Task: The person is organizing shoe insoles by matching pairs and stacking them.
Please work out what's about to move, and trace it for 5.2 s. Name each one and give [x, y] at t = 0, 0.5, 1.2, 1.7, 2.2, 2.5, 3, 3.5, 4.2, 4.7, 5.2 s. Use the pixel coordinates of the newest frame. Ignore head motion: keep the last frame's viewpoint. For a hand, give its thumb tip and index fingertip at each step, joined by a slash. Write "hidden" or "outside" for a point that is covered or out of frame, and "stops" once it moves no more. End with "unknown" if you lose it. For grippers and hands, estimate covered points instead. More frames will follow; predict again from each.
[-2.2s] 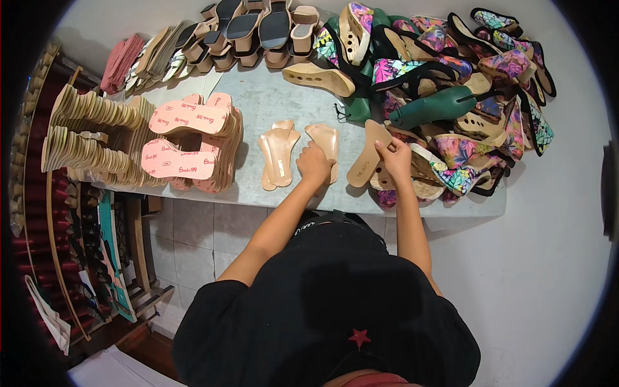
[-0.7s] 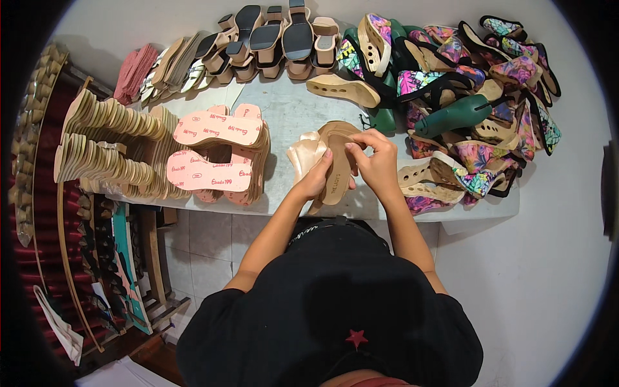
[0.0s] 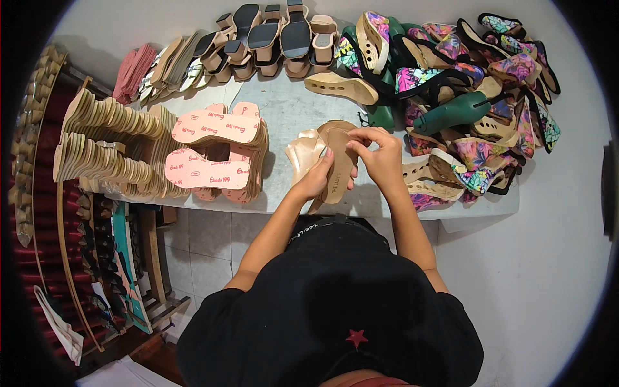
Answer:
stack of tan insoles: [332, 160] [338, 157] [337, 151] [315, 144] [341, 156] [342, 156] [345, 154] [344, 152] [322, 143] [344, 159] [344, 157]
left hand: [327, 146]/[354, 159] [334, 145]/[354, 159] [327, 142]/[354, 147] [306, 128]/[324, 127] [329, 140]/[351, 148] [333, 142]/[357, 150] [337, 144]/[359, 147] [337, 144]/[357, 149] [302, 128]/[333, 134] [334, 148]/[359, 153] [330, 143]/[358, 148]
right hand: [352, 145]/[354, 135] [352, 141]/[359, 129] [352, 143]/[358, 131] [359, 157]/[354, 147] [356, 140]/[355, 129] [355, 137]/[357, 126] [359, 135]/[363, 123] [358, 135]/[365, 127] [370, 156]/[364, 146] [356, 142]/[357, 125] [356, 143]/[361, 134]

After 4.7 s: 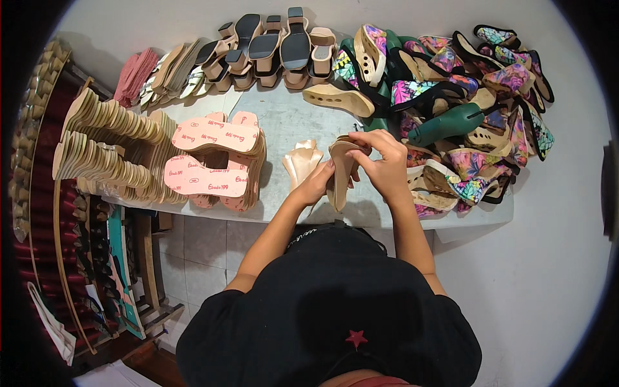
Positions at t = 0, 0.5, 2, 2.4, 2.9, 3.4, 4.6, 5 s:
stack of tan insoles: [340, 169] [341, 167] [330, 162] [333, 161] [334, 164] [322, 154] [342, 160] [342, 157]
left hand: [331, 158]/[355, 164] [327, 153]/[354, 159] [314, 145]/[345, 146] [317, 148]/[347, 143] [316, 152]/[347, 147] [299, 137]/[335, 140] [323, 153]/[347, 145] [332, 160]/[350, 144]
right hand: [352, 153]/[354, 136] [353, 154]/[357, 145] [342, 157]/[344, 147] [343, 153]/[348, 143] [345, 155]/[354, 147] [351, 169]/[353, 161] [356, 150]/[361, 140] [357, 150]/[363, 139]

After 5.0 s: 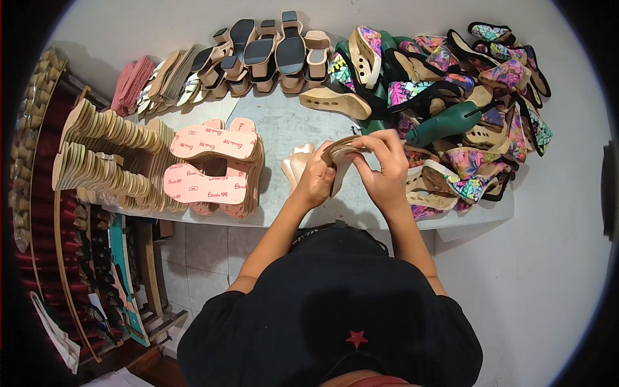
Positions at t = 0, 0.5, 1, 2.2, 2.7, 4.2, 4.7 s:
stack of tan insoles: [339, 161] [341, 164] [344, 169] [339, 170] [307, 162] [340, 165] [343, 161]
left hand: [329, 164]/[347, 148] [329, 169]/[352, 143] [338, 163]/[347, 141] [336, 159]/[355, 152] [289, 133]/[317, 132] [343, 186]/[353, 151] [329, 164]/[357, 147]
right hand: [355, 154]/[360, 143] [356, 157]/[362, 151] [358, 160]/[361, 158] [353, 163]/[356, 162] [382, 161]/[377, 149] [350, 166]/[355, 163] [353, 164]/[356, 161]

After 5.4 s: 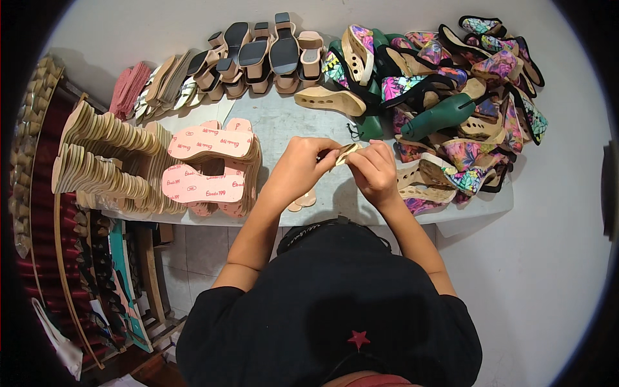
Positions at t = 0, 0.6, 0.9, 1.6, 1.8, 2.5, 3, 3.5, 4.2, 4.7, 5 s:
stack of tan insoles: [343, 154] [344, 149] [341, 150] [338, 151] [339, 152] [334, 142] [344, 155] [347, 155] [345, 146] [330, 145] [326, 154]
left hand: [336, 154]/[339, 149] [342, 154]/[342, 149] [330, 143]/[335, 139] [326, 144]/[335, 141] [329, 141]/[333, 142] [312, 122]/[315, 129] [327, 133]/[329, 140] [329, 132]/[333, 140] [334, 142]/[337, 134] [319, 149]/[325, 136] [310, 158]/[323, 138]
right hand: [351, 162]/[351, 156] [354, 160]/[353, 155] [355, 159]/[355, 154] [352, 147]/[355, 143] [351, 143]/[354, 138] [358, 139]/[359, 130] [352, 138]/[352, 128] [354, 139]/[354, 128] [351, 138]/[354, 125] [341, 147]/[345, 137] [339, 151]/[341, 141]

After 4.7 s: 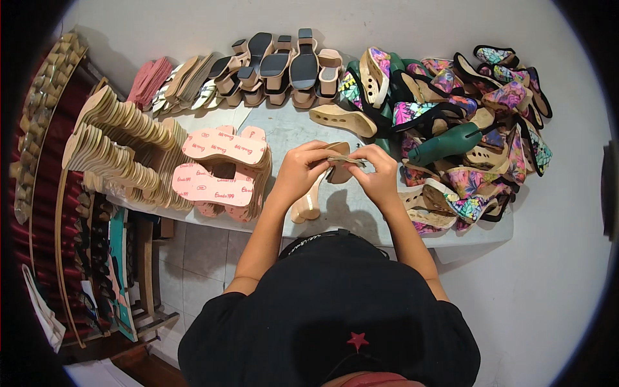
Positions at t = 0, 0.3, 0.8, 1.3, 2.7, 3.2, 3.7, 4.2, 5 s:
stack of tan insoles: [339, 162] [335, 170] [319, 165] [295, 149] [344, 196] [335, 181] [341, 196] [360, 188] [358, 197]
small bunch of tan insoles: hidden hidden [363, 194] [390, 198] [373, 167] [355, 211] [371, 183] hidden hidden
left hand: [329, 164]/[336, 153] [319, 172]/[333, 154] [309, 165]/[303, 144] [266, 150]/[260, 140] [343, 159]/[368, 166] [318, 149]/[356, 145] [343, 166]/[365, 162] [351, 166]/[375, 173] [333, 176]/[361, 155]
right hand: [349, 164]/[354, 156] [347, 168]/[350, 159] [376, 174]/[373, 165] [406, 172]/[403, 164] [393, 144]/[392, 134] [363, 178]/[357, 167] [382, 154]/[377, 142] [373, 153]/[371, 138] [367, 186]/[364, 171]

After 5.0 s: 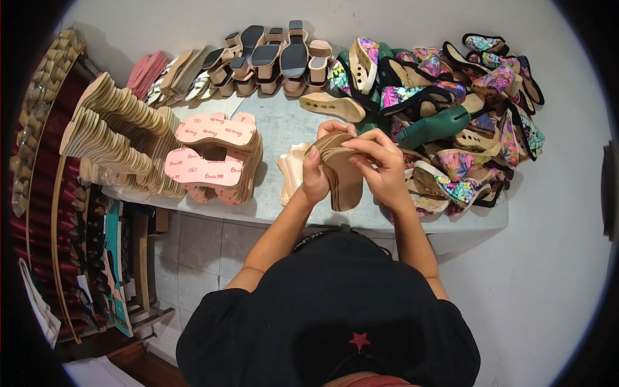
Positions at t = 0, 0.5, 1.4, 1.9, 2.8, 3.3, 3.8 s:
stack of tan insoles: [341, 169] [339, 168] [345, 166] [346, 165] [335, 158] [325, 158] [324, 159]
left hand: [315, 146]/[343, 129] [325, 173]/[351, 134] [340, 188]/[358, 132] [341, 186]/[357, 132] [334, 177]/[349, 130] [322, 170]/[343, 136] [318, 172]/[341, 135]
right hand: [351, 160]/[347, 144] [358, 169]/[356, 153] [359, 167]/[362, 157] [359, 165]/[364, 152] [347, 160]/[353, 149] [339, 159]/[345, 155] [340, 159]/[345, 156]

